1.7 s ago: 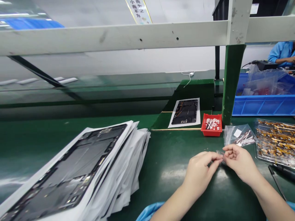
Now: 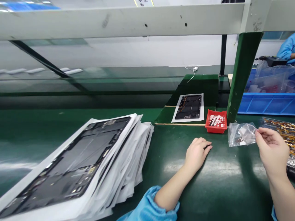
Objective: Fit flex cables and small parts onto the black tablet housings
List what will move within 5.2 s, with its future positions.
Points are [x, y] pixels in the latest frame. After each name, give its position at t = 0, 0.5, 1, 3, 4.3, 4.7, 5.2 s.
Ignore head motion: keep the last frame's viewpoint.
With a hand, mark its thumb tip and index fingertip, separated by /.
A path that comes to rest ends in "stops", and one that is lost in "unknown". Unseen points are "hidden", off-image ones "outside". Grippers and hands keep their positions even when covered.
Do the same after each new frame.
small clear plastic parts bag: [248, 134] [251, 130] [243, 132] [245, 130] stops
black tablet housing on white sheet: [76, 161] [76, 161] [76, 161] [79, 157] [45, 173] [23, 138] hidden
left hand: [210, 146]/[211, 144] [205, 146]/[206, 144] [209, 144]/[211, 146] outside/[25, 195] [37, 213]/[61, 197] outside unknown
right hand: [256, 132]/[257, 129] [257, 123]/[259, 121] [245, 129]/[246, 126] unknown

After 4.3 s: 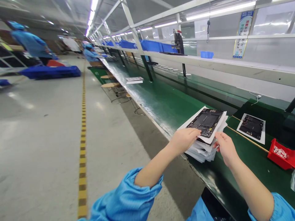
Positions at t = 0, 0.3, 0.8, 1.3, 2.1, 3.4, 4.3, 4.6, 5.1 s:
black tablet housing on white sheet: [205, 122] [204, 106] [240, 130] outside outside outside outside outside outside
left hand: [197, 135]/[200, 135] [186, 112]/[186, 110] [208, 150]/[212, 142] [255, 199]/[257, 202] [266, 187]/[264, 189] [257, 182]/[253, 178] [289, 178]/[287, 178] outside/[294, 188] outside
right hand: [213, 134]/[211, 136] [211, 147]/[208, 142] [240, 141]/[234, 139] outside outside outside outside outside outside

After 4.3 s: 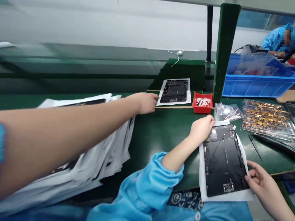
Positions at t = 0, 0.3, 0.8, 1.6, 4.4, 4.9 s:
black tablet housing on white sheet: [224, 160] [222, 158] [222, 159] [223, 160] [219, 141] [219, 158]
left hand: [213, 122]/[213, 123] [220, 125]/[219, 126] [224, 141]/[225, 138] [225, 139]/[225, 140] [202, 135]/[204, 134] [201, 133]/[200, 137]
right hand: [245, 175]/[243, 163] [244, 174]/[243, 164] [238, 150]/[235, 146] [239, 151]/[236, 148] unknown

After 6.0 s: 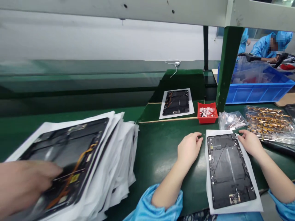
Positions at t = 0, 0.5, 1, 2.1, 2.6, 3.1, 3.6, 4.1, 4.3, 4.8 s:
black tablet housing on white sheet: [229, 169] [229, 169] [229, 169] [224, 173] [224, 174] [225, 171] stops
left hand: [201, 139]/[202, 137] [204, 135]/[206, 135] [195, 132]/[197, 133] [202, 135]/[203, 136] [207, 139]/[207, 142] [212, 136]/[212, 139] [203, 137]/[205, 139] [206, 144]/[205, 141] [209, 149]/[206, 143] [207, 147]/[206, 148]
right hand: [237, 135]/[239, 132] [236, 136]/[237, 133] [234, 137]/[237, 134] [227, 136]/[229, 133] [231, 130]/[232, 127] [231, 130]/[232, 127] [236, 135]/[236, 133] [235, 144]/[234, 144] stops

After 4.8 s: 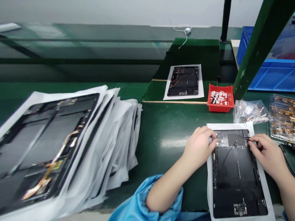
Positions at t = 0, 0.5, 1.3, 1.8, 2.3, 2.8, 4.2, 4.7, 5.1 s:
black tablet housing on white sheet: [236, 171] [237, 170] [234, 170] [228, 172] [229, 172] [229, 172] [225, 174] [227, 170] [230, 165]
left hand: [216, 139]/[215, 141] [214, 136]/[213, 138] [212, 143]/[214, 148] [211, 139]/[209, 142] [216, 139]/[215, 143] [215, 145]/[217, 140] [218, 142]/[216, 138] [218, 143]/[213, 140] [219, 139]/[213, 136]
right hand: [251, 143]/[250, 142] [252, 142]/[250, 140] [260, 185]/[257, 172] [255, 192]/[252, 183] [250, 198]/[250, 199] [257, 193]/[256, 185] [256, 189]/[250, 193] [259, 181]/[251, 180] outside

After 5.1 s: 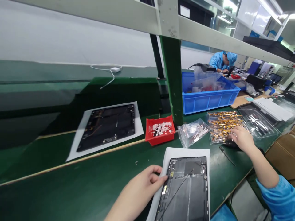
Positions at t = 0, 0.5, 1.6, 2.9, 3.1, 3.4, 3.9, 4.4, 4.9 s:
black tablet housing on white sheet: [184, 195] [183, 216] [177, 211] stops
orange flex cable: hidden hidden [171, 165] [168, 175] [168, 178] [171, 171] [172, 169] [174, 169] [174, 172]
left hand: [167, 175]/[162, 176] [162, 168]/[160, 167] [171, 169]/[169, 162] [159, 180]/[165, 171] [162, 180]/[167, 173] [165, 177]/[171, 168] [167, 177]/[175, 170] [167, 177]/[176, 170] [166, 177]/[172, 175]
right hand: [230, 134]/[230, 131] [234, 129]/[235, 129] [181, 162]/[177, 164] [175, 171]/[172, 174] [170, 180]/[171, 184] [170, 174]/[177, 178] [170, 176]/[175, 177] [170, 176]/[174, 177] [174, 178]/[174, 180]

